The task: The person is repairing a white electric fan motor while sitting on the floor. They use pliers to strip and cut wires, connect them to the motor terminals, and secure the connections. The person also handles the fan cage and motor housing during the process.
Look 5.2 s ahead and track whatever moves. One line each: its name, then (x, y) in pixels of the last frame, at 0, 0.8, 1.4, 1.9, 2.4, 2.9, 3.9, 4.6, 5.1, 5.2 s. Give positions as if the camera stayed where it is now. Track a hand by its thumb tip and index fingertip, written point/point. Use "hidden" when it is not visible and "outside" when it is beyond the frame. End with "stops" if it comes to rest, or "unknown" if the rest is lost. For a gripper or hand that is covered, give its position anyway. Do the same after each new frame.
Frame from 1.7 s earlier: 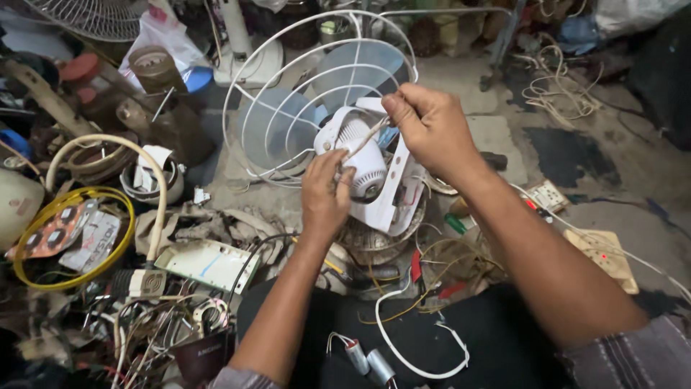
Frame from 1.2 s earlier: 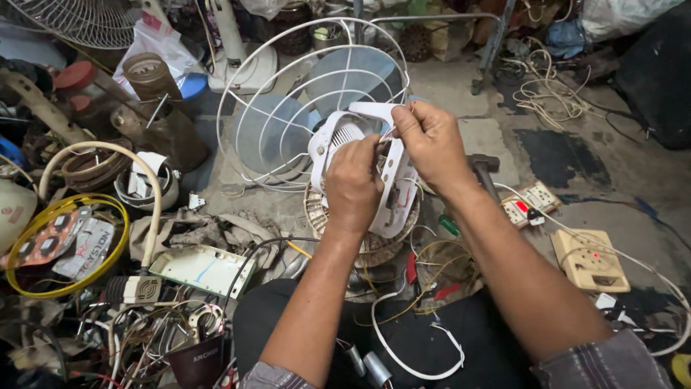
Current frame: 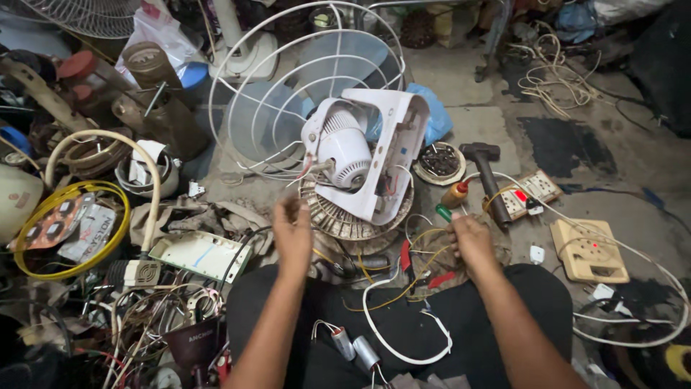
white electric fan with blue blades: (329, 130) (335, 132) (346, 130) (342, 141) (343, 143) (341, 134) (330, 110) (305, 135) (307, 145) (310, 143)
left hand: (305, 205)/(297, 193) (385, 167)/(381, 166) (343, 156)/(348, 176) (333, 156)/(337, 167) (332, 152)/(323, 172) (349, 157)/(356, 164) (258, 103)/(225, 91) (251, 163)/(218, 156) (253, 169)/(215, 154) (253, 171)/(215, 155)
right hand: (456, 217)/(449, 230) (452, 216)/(445, 233) (443, 223)/(443, 234) (441, 227)/(450, 223) (439, 230)/(448, 226) (434, 235)/(437, 230) (375, 159)/(391, 135) (413, 146)/(424, 131) (374, 153)/(376, 142) (383, 122)/(376, 114)

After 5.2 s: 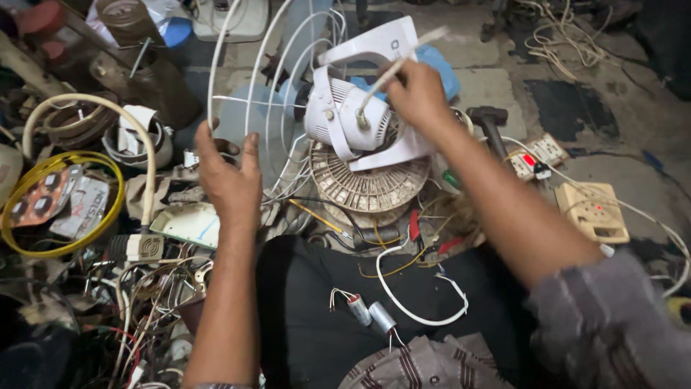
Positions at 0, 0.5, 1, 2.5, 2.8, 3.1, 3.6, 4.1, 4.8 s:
white electric fan with blue blades: (322, 103) (334, 102) (319, 96) (341, 117) (342, 125) (330, 116) (329, 116) (345, 155) (348, 119)
left hand: (254, 138)/(211, 121) (257, 142)/(213, 123) (387, 192)/(340, 208) unknown
right hand: (391, 82)/(383, 74) (408, 95)/(402, 83) (457, 191)/(458, 178) (389, 81)/(397, 89) (387, 75)/(398, 75) (389, 71)/(399, 75) (405, 57)/(414, 51) (415, 245)/(409, 238) (403, 250)/(401, 239)

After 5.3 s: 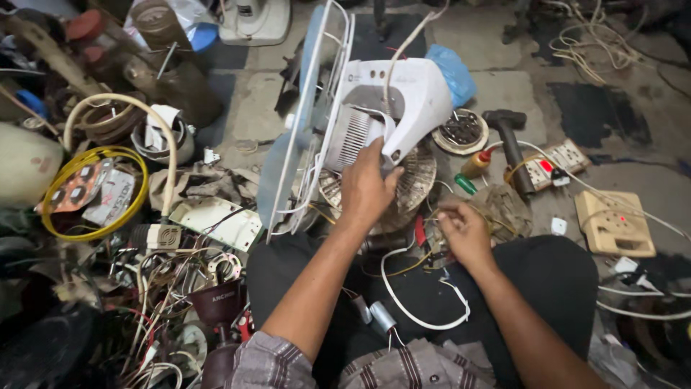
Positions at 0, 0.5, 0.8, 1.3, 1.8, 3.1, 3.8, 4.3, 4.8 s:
white electric fan with blue blades: (351, 121) (325, 109) (328, 109) (369, 117) (378, 128) (367, 120) (361, 117) stops
green-handled long-nose pliers: hidden hidden hidden hidden hidden hidden (466, 218) (434, 247) (554, 170)
left hand: (402, 170)/(381, 137) (373, 111)/(355, 110) (381, 112)/(363, 114) (409, 162)/(392, 146) (416, 161)/(403, 143) (385, 154)/(390, 148) (381, 146)/(387, 144) stops
right hand: (441, 216)/(440, 209) (457, 217)/(458, 206) (457, 218)/(456, 207) (434, 233)/(433, 223) (470, 248)/(470, 238) (440, 198)/(443, 198) (469, 215)/(464, 204) (448, 257)/(439, 242) (570, 161)/(551, 155)

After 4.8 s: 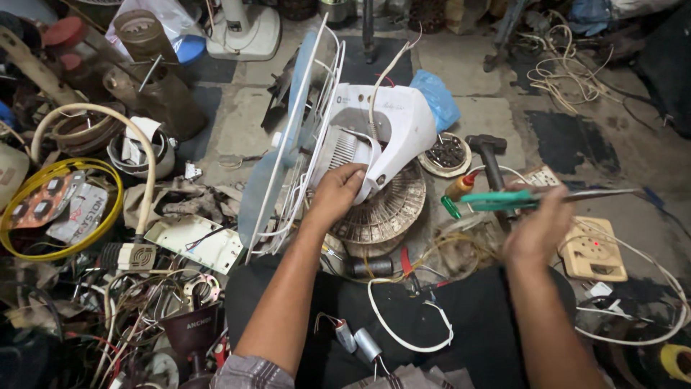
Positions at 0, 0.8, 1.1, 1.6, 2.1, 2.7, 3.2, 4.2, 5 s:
white electric fan with blue blades: (337, 143) (352, 147) (352, 145) (351, 145) (352, 145) (353, 145) (353, 146) (352, 149) (342, 147)
green-handled long-nose pliers: (529, 198) (454, 237) (445, 224) (449, 212) (448, 210) (446, 202) (450, 212) (445, 210) (426, 339)
left hand: (362, 173)/(367, 169) (373, 180)/(377, 169) (373, 179)/(378, 169) (374, 179)/(379, 167) (372, 178)/(379, 168) (374, 178)/(379, 167) (375, 179)/(380, 168) (375, 180)/(380, 171) (383, 186)/(370, 169)
right hand: (544, 190)/(526, 183) (470, 284)/(456, 266) (470, 259)/(445, 244) (474, 238)/(455, 233) (475, 232)/(455, 225) (481, 244)/(470, 213) (474, 238)/(457, 237) (468, 242)/(449, 233) (434, 344)/(443, 329)

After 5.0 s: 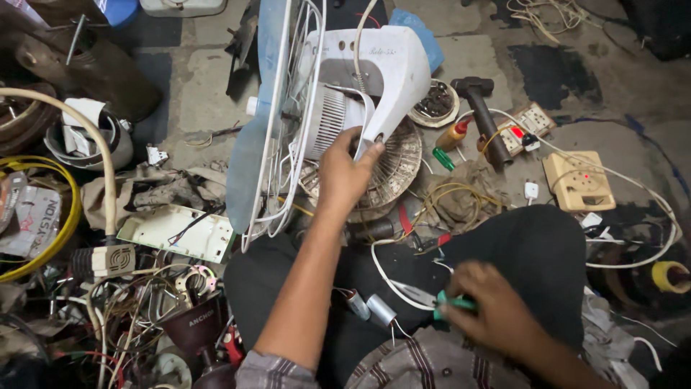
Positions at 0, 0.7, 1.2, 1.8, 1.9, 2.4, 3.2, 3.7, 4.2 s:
right hand: (445, 306)/(452, 291) (390, 148)/(396, 139) (387, 146)/(391, 138) (388, 143)/(394, 140) (387, 142)/(392, 139) (387, 143)/(391, 137) (389, 148)/(388, 140) (388, 145)/(394, 141) (389, 145)/(393, 138)

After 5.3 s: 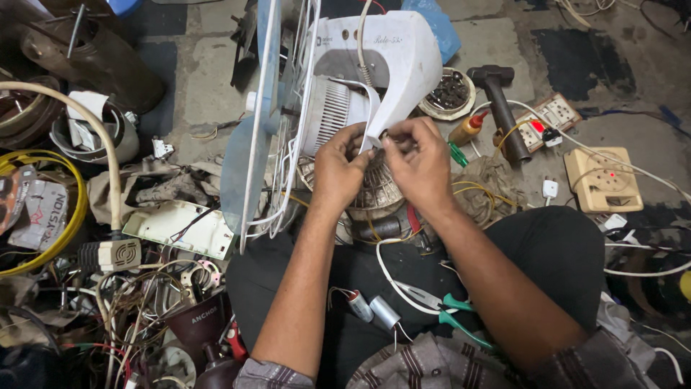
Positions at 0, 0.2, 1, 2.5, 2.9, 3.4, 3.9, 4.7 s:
white electric fan with blue blades: (329, 102) (329, 101) (327, 104) (328, 103) (323, 97) (322, 100) (323, 99) (311, 91)
small metal screw: (384, 135) (385, 135) (400, 140) hidden hidden hidden hidden hidden
left hand: (370, 154)/(368, 126) (370, 154)/(368, 126) (371, 153)/(367, 125) (350, 145)/(358, 128) (343, 142)/(354, 123) (350, 153)/(355, 127) (340, 174)/(327, 149) (336, 161)/(312, 134)
right hand: (386, 141)/(393, 133) (387, 137)/(395, 134) (401, 141)/(405, 136) (390, 112)/(378, 118) (386, 108)/(376, 113) (384, 105)/(373, 112) (381, 101)/(376, 110) (347, 100)/(350, 110)

